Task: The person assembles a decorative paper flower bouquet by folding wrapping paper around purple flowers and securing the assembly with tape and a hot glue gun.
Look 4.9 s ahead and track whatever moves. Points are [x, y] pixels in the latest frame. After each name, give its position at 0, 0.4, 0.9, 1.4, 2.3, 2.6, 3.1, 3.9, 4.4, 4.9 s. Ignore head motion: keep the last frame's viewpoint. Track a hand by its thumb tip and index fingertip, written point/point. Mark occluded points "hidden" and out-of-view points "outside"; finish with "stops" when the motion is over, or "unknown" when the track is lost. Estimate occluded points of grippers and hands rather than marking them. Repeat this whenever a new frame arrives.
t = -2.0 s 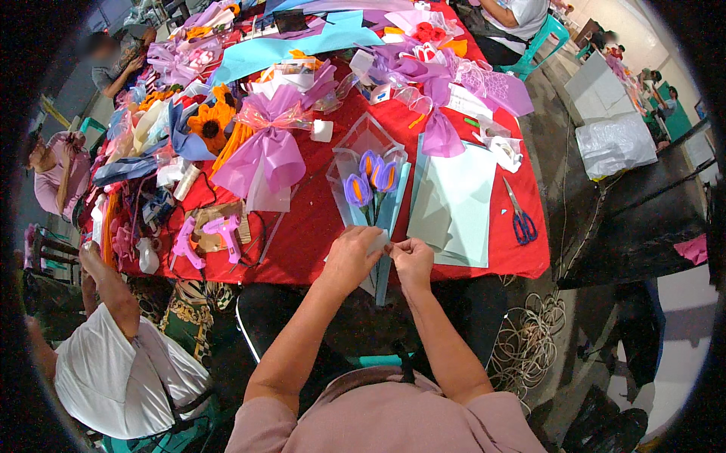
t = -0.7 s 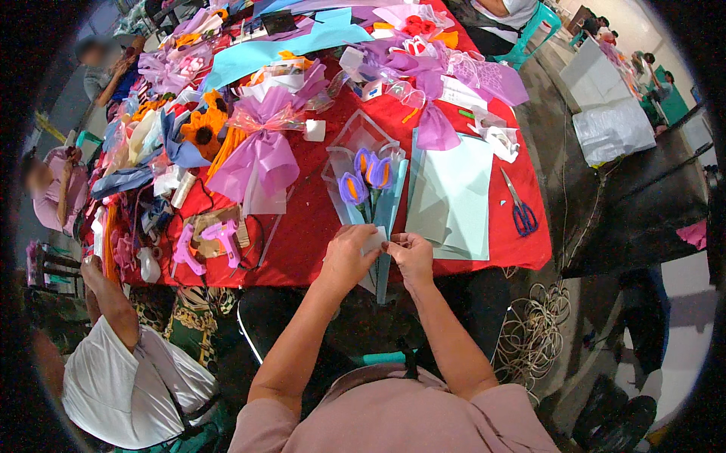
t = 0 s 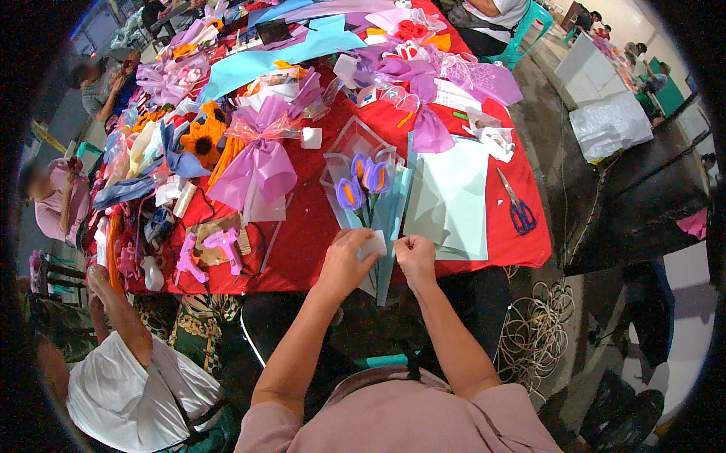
small white tape roll: [373, 245] [376, 246] [379, 247] [378, 244] [392, 241] [391, 240] [389, 243] [386, 244] [388, 244] [382, 242]
left hand: [375, 255]/[372, 233] [376, 258]/[372, 237] [378, 261]/[377, 242] [379, 258]/[377, 240] [389, 256]/[387, 243] [388, 259]/[387, 245] [386, 258]/[384, 244] [385, 261]/[383, 244] stops

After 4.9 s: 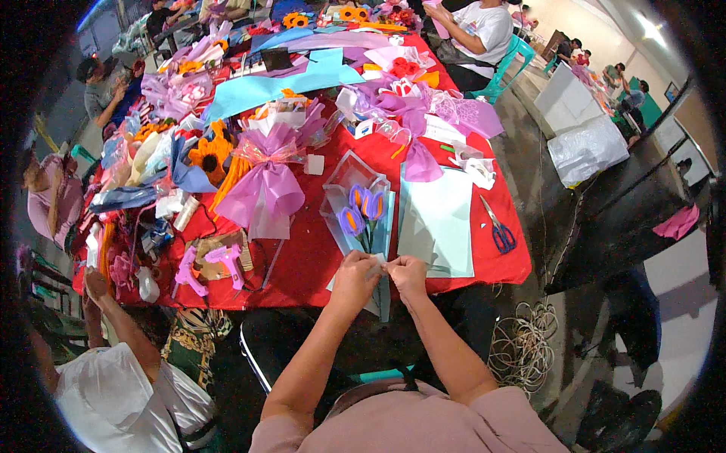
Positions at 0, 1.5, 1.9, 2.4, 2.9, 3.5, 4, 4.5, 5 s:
left hand: [377, 277]/[375, 263] [375, 283]/[372, 267] [375, 282]/[372, 266] [375, 283]/[374, 267] [378, 280]/[375, 266] [374, 280]/[369, 266] [371, 278]/[366, 263] [376, 276]/[370, 257] [249, 277]/[228, 277]
right hand: [385, 265]/[386, 269] [394, 260]/[393, 265] [391, 261]/[392, 265] [381, 262]/[387, 268] [388, 267]/[390, 267] [399, 267]/[402, 264] [402, 280]/[402, 277] [427, 294]/[427, 291] [305, 286]/[296, 279]

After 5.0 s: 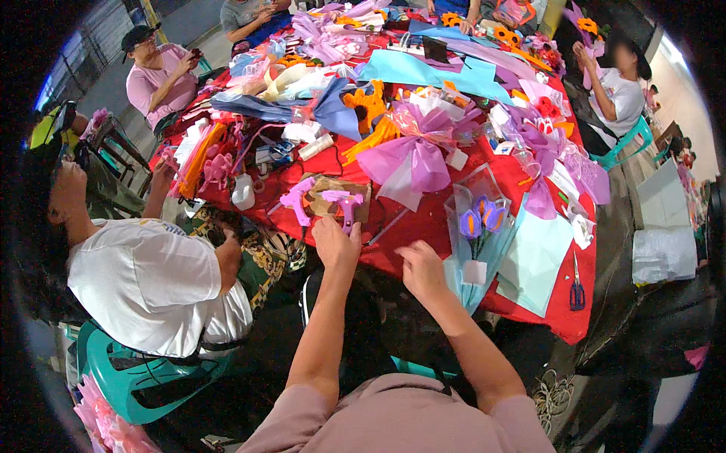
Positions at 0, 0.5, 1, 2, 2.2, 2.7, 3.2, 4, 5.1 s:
long translucent glue stick: [389, 225] hidden hidden [381, 203] [378, 204] [374, 204] [378, 207] [380, 210] [410, 250]
left hand: [357, 229]/[337, 220] [361, 220]/[340, 218] [362, 216]/[342, 206] [362, 222]/[348, 207] [361, 225]/[345, 208] [360, 226]/[348, 207] stops
right hand: [408, 259]/[402, 250] [400, 240]/[386, 229] [405, 245]/[396, 235] [391, 211]/[390, 205] [390, 210]/[387, 205] [384, 208]/[384, 212] [388, 209]/[386, 207] [390, 216]/[385, 213] [385, 211]/[384, 213]

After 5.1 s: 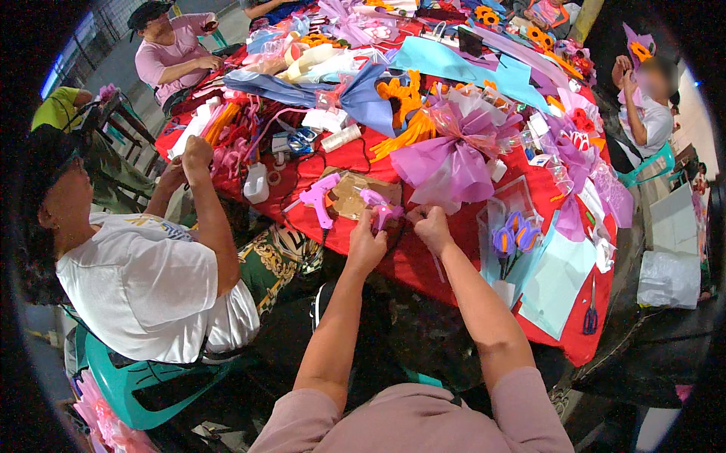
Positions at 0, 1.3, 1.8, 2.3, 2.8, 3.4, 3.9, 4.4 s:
long translucent glue stick: [437, 263] [434, 237] stops
thin green floral stick: hidden hidden hidden [606, 217] [578, 373] [574, 393] [430, 272] [425, 232]
left hand: [382, 232]/[376, 210] [383, 233]/[366, 208] [380, 228]/[358, 208] [379, 218]/[356, 201] [495, 387]/[479, 391] [443, 380]/[428, 387] [320, 342]/[315, 347] [391, 241]/[373, 227]
right hand: [410, 215]/[409, 217] [455, 213]/[451, 206] [515, 193]/[515, 189] [645, 244]/[649, 237] [577, 375]/[583, 368] [581, 387]/[591, 374] [458, 298]/[455, 290] [459, 278]/[460, 272]

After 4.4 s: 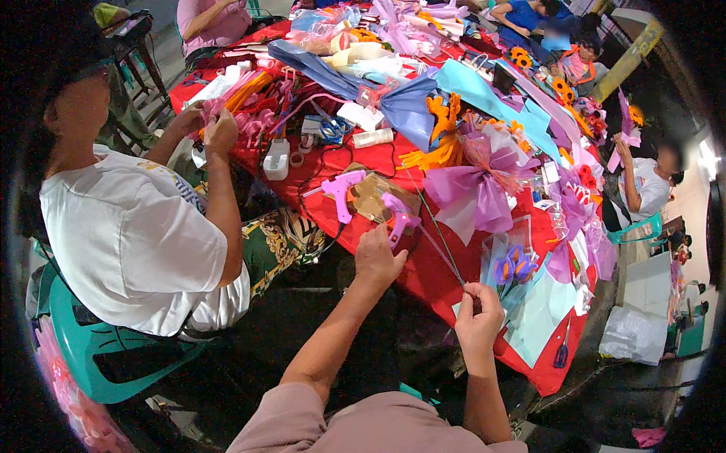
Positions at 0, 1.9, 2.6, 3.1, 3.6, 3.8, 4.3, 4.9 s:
thin green floral stick: [445, 247] [424, 257] [432, 255] [421, 252] [417, 254] [418, 258] [416, 270] [412, 295]
left hand: [402, 249]/[388, 232] [412, 244]/[400, 234] [416, 240]/[403, 232] [415, 244]/[403, 237] [416, 246]/[402, 234] [415, 247]/[402, 234] [390, 274]/[380, 257] [359, 300]/[351, 286]
right hand: [468, 295]/[469, 289] [451, 297]/[449, 286] [448, 281]/[447, 276] [436, 279]/[437, 279] [433, 278]/[433, 273] [434, 279]/[432, 270] [434, 292]/[431, 283] [440, 338]/[431, 332]

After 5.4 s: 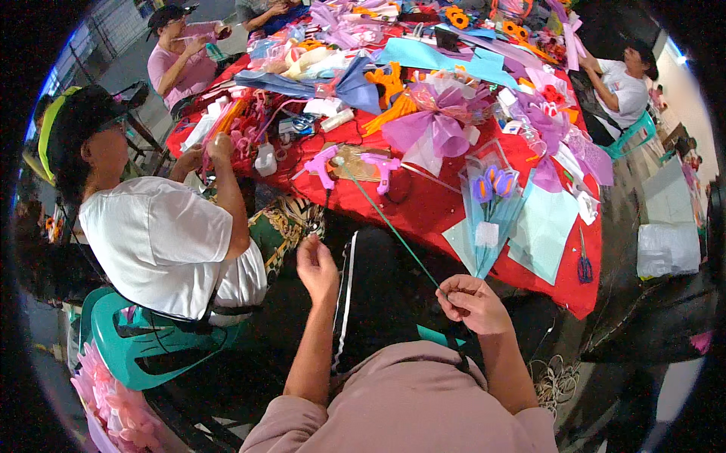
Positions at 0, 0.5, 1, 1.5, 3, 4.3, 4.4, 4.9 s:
small white tape roll: [487, 233] [487, 233] [487, 233] [483, 234] [472, 229] stops
thin green floral stick: [403, 241] [582, 296] [583, 327] [563, 321] [513, 305] [508, 306] [509, 306] [523, 303]
left hand: [323, 243]/[317, 234] [476, 308]/[467, 313] [479, 262]/[480, 247] [487, 249]/[486, 225] [474, 240]/[465, 218] [477, 242]/[468, 220] stops
right hand: [450, 295]/[440, 293] [562, 334]/[559, 327] [569, 361]/[568, 360] [546, 362]/[550, 359] [520, 344]/[521, 342] [517, 337]/[516, 331] [517, 337]/[516, 331] [531, 342]/[531, 334]

